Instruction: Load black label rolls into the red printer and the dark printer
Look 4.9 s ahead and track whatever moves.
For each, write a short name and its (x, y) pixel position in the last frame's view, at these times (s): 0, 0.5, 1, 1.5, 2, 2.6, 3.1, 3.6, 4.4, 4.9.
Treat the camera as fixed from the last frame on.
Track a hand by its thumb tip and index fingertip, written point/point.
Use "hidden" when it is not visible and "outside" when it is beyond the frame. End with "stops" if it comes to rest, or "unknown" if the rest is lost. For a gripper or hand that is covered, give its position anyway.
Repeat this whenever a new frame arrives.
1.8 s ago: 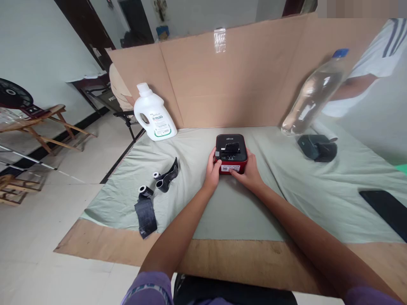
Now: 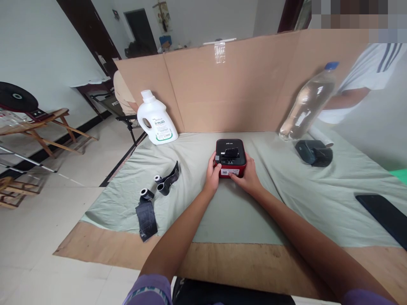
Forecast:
right hand: (229, 173)/(243, 151) (230, 173)/(242, 151) (229, 173)/(242, 151) (229, 173)/(243, 151) (231, 172)/(241, 155) (232, 171)/(241, 153) (232, 171)/(241, 152) (249, 155)/(241, 150) (229, 154)/(227, 156) (219, 144)/(221, 141)

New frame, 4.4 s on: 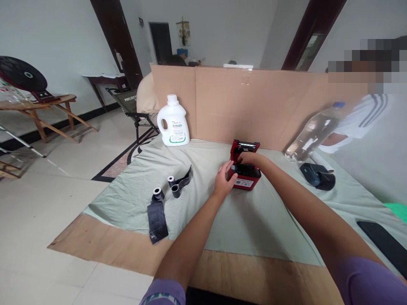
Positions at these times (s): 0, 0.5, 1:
black label roll: hidden (237, 161) (171, 151)
right hand: (242, 166)/(238, 167) (236, 155)/(238, 153) (174, 151)/(173, 148)

